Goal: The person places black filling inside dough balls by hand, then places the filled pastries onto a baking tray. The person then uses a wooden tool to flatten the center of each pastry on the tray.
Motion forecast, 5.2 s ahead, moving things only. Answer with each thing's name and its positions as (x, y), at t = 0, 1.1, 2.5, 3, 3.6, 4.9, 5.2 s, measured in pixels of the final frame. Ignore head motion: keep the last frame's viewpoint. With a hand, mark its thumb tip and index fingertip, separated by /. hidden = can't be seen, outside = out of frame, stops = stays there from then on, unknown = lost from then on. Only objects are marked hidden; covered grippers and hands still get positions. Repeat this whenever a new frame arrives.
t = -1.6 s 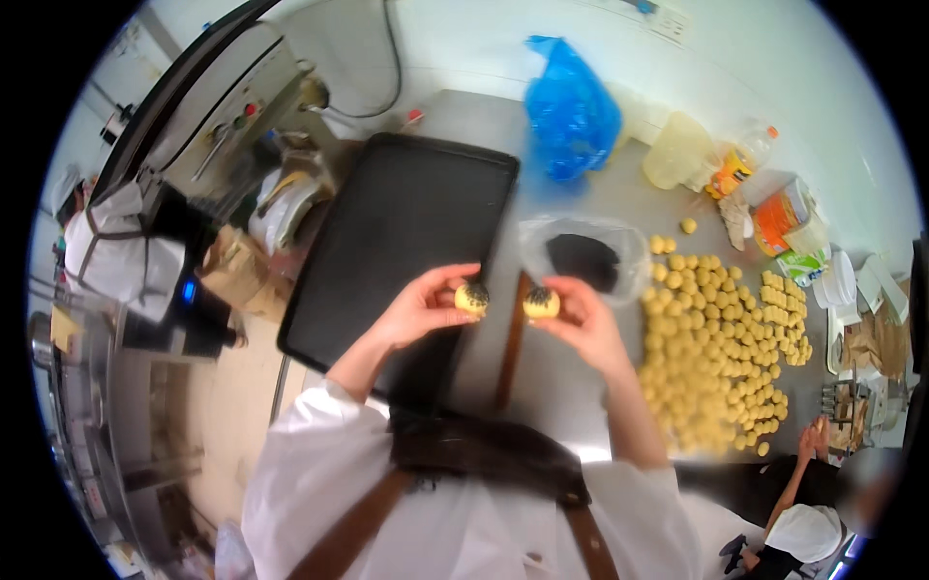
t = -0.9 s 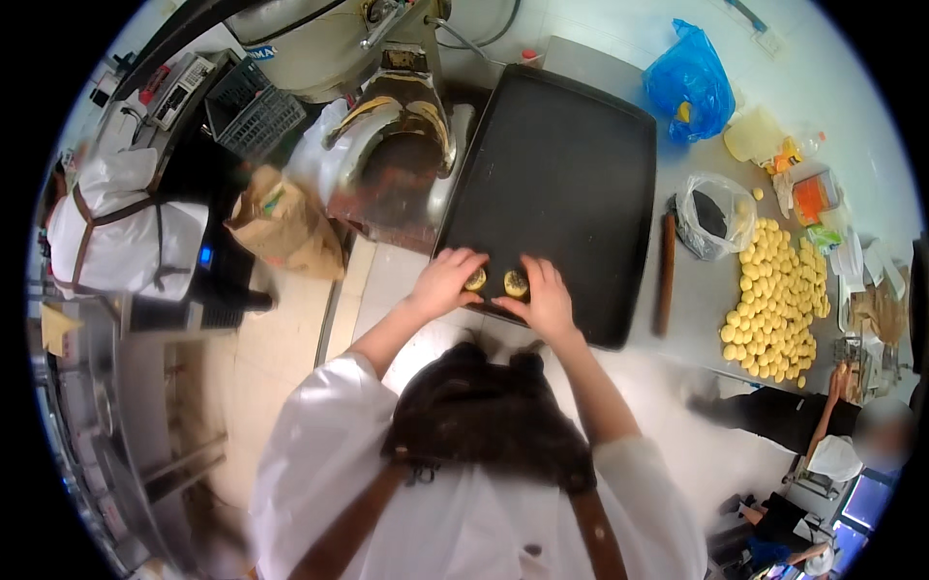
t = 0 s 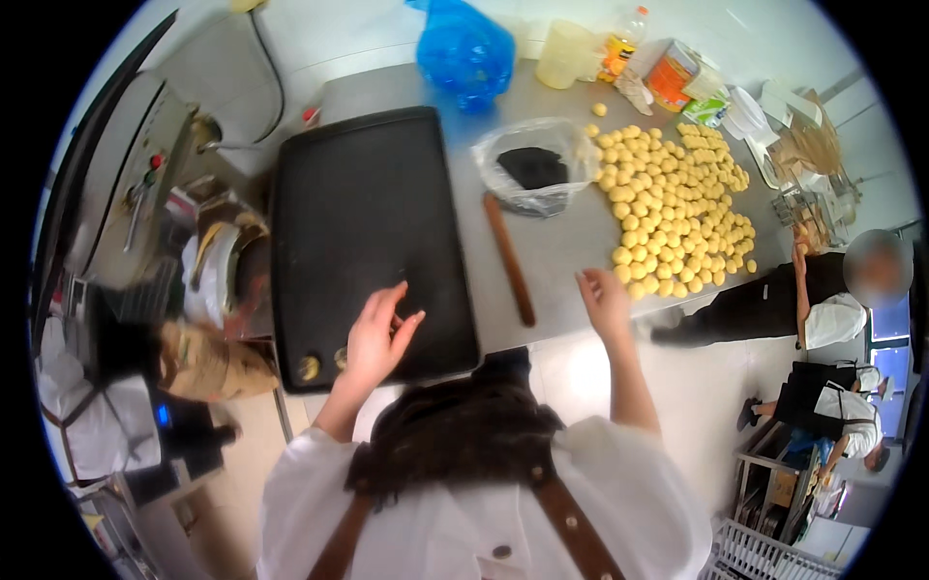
yellow dough ball: hidden (607, 267) (497, 201) (404, 350) (412, 346) stops
yellow dough ball: hidden (688, 269) (561, 186) (434, 338) (440, 335) hidden hidden
left hand: (418, 317)/(404, 288) (601, 277)/(605, 253) (501, 211)/(485, 177) (414, 358)/(403, 334) (419, 361)/(413, 334) (315, 368)/(298, 351) (308, 394)/(296, 380)
right hand: (577, 283)/(583, 276) (694, 269)/(680, 260) (562, 200)/(546, 175) (434, 347)/(437, 322) (444, 350)/(437, 325) (419, 360)/(418, 322) (400, 358)/(398, 334)

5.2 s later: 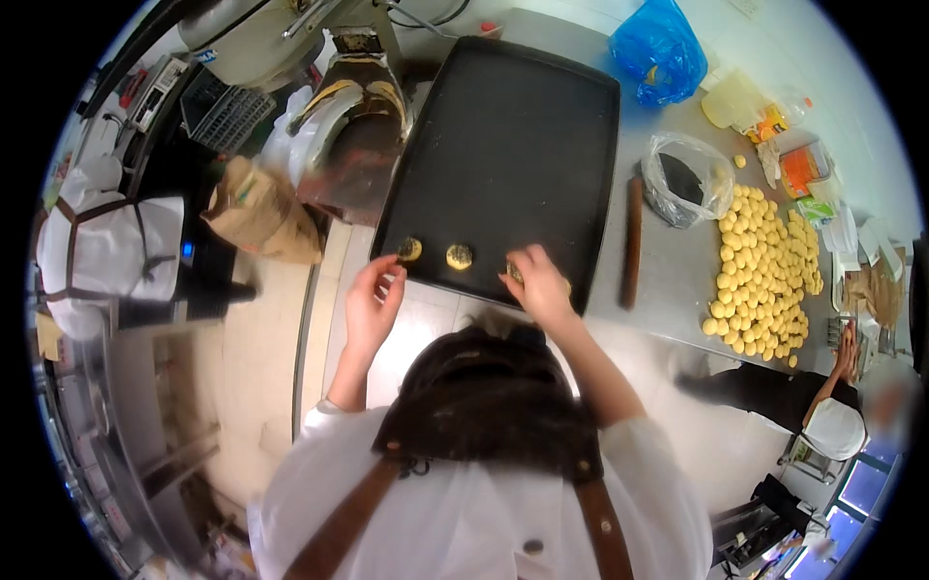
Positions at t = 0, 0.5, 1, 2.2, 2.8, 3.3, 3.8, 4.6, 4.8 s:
yellow dough ball: hidden hidden hidden hidden (730, 195) (729, 192) (692, 178) (599, 181) (480, 192)
yellow dough ball: hidden hidden hidden hidden (779, 235) (785, 295) (729, 210) (648, 188) (538, 204)
left hand: (400, 276)/(393, 257) (402, 267)/(390, 240) (408, 265)/(413, 239) (682, 300)/(677, 289) (723, 215)/(718, 208) (722, 198)/(719, 188) (687, 175)/(674, 168) (592, 197)/(592, 152) (491, 210)/(494, 179)
right hand: (501, 282)/(510, 259) (598, 279)/(611, 266) (623, 316)/(632, 305) (706, 191)/(707, 181) (775, 237)/(774, 227) (785, 301)/(778, 286) (724, 215)/(721, 203) (639, 204)/(637, 168) (526, 218)/(536, 192)

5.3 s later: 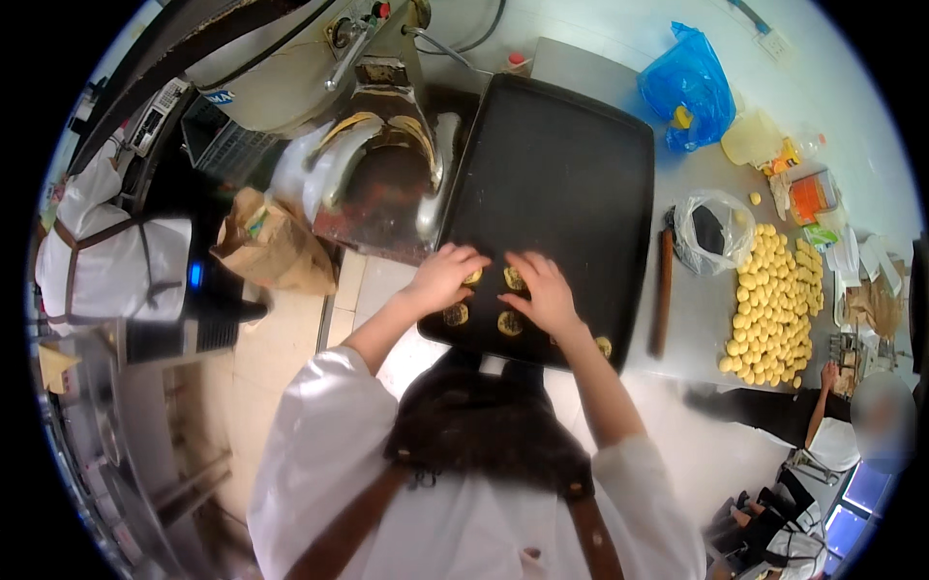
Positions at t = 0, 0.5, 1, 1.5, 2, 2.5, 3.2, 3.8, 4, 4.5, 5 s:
yellow dough ball: (738, 213) (738, 213) (738, 213) (738, 213) (738, 213) (736, 207) (696, 222) (665, 270) (595, 291) (569, 291) (575, 291)
yellow dough ball: hidden hidden hidden (739, 257) (781, 260) (775, 342) (721, 237) (706, 273) (646, 300) (606, 301) (610, 301)
left hand: (469, 289)/(481, 262) (473, 286)/(478, 258) (494, 269)/(487, 218) (680, 329)/(683, 312) (751, 248)/(750, 240) (737, 216)/(734, 196) (698, 231)/(694, 215) (663, 282)/(663, 242) (601, 306)/(605, 271) (565, 306)/(577, 276) (574, 302)/(574, 259)
right hand: (506, 293)/(516, 261) (513, 294)/(513, 262) (600, 295)/(614, 268) (729, 265)/(737, 254) (779, 262)/(777, 252) (771, 341)/(771, 331) (712, 243)/(713, 233) (698, 284)/(691, 253) (634, 311)/(636, 282) (594, 314)/(605, 289) (630, 308)/(646, 285)

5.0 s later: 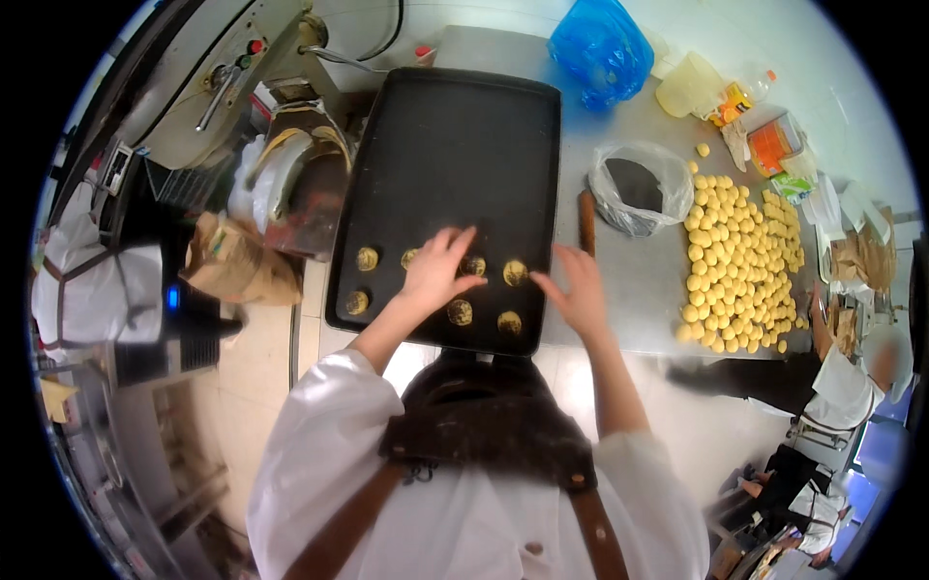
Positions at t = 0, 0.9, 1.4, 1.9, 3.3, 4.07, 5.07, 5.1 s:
yellow dough ball: hidden (680, 314) (677, 315) (665, 312) (625, 186) (423, 227) (381, 218) (381, 218)
yellow dough ball: hidden (704, 330) (741, 353) (740, 339) (654, 180) (479, 222) (410, 211) (411, 212)
left hand: (480, 278)/(473, 233) (680, 327)/(678, 321) (666, 324)/(675, 306) (655, 326)/(668, 307) (619, 194)/(617, 178) (433, 244)/(430, 213) (387, 237)/(386, 202) (386, 239)/(385, 203)
right hand: (542, 278)/(560, 252) (665, 341)/(673, 328) (731, 355)/(723, 342) (733, 343)/(721, 331) (641, 190)/(640, 180) (470, 241)/(481, 213) (423, 235)/(433, 197) (425, 235)/(436, 197)

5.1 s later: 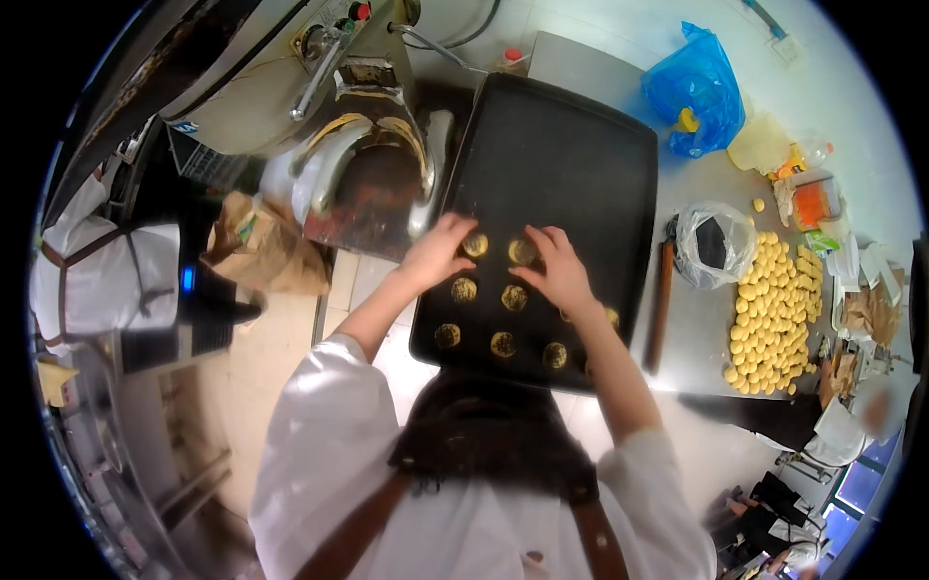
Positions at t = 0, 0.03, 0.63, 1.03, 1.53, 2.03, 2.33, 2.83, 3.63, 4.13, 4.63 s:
yellow dough ball: (475, 245) (475, 246) (483, 248) (496, 260) (502, 259) (464, 230) (474, 238) stops
yellow dough ball: hidden hidden hidden hidden hidden hidden hidden hidden hidden (727, 345) (770, 388)
left hand: (473, 264)/(475, 225) (472, 265)/(474, 226) (486, 267)/(482, 234) (495, 284)/(496, 242) (487, 281)/(503, 238) (474, 254)/(474, 212) (482, 256)/(476, 227) (473, 255)/(480, 231) (622, 286)/(622, 261) (729, 363)/(726, 356) (706, 385)/(712, 366)
right hand: (516, 268)/(531, 230) (519, 269)/(533, 231) (535, 271)/(549, 247) (545, 284)/(558, 265) (518, 297)/(518, 273) (542, 268)/(551, 246) (519, 270)/(517, 240) (509, 266)/(516, 237) (724, 338)/(728, 333) (728, 335)/(727, 329) (780, 385)/(772, 374)

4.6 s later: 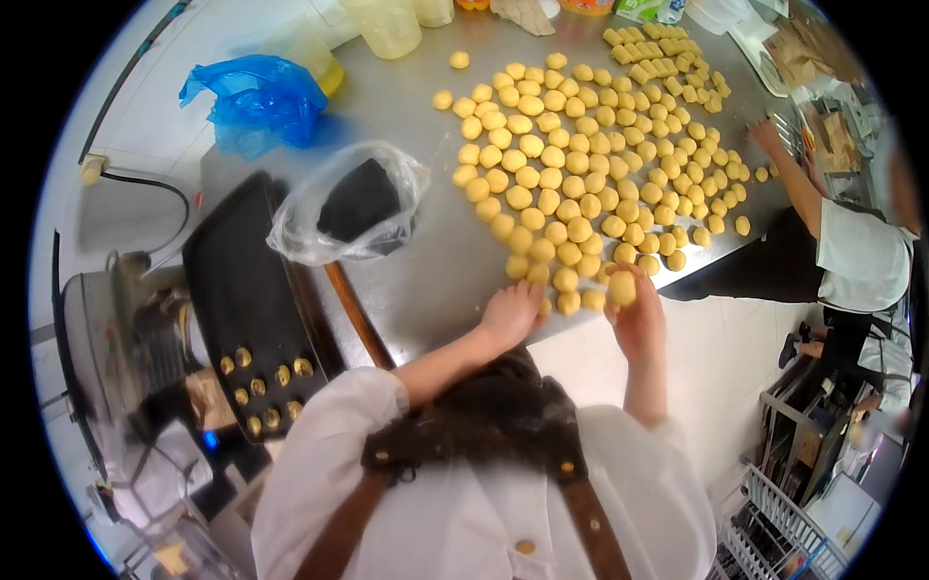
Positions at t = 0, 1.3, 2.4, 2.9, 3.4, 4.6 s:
yellow dough ball: (540, 306) (329, 234) (284, 330) (282, 331) (264, 342) (264, 342)
yellow dough ball: (621, 289) (359, 205) (296, 321) (295, 325) hidden (284, 332)
left hand: (543, 320)/(535, 293) (322, 244)/(317, 223) (294, 340)/(279, 319) (290, 341)/(279, 323) (298, 335)/(292, 334) (527, 293)/(523, 263)
right hand: (642, 273)/(617, 262) (367, 210)/(358, 189) (302, 332)/(291, 312) (304, 336)/(289, 308) (509, 288)/(520, 276) (638, 280)/(623, 263)

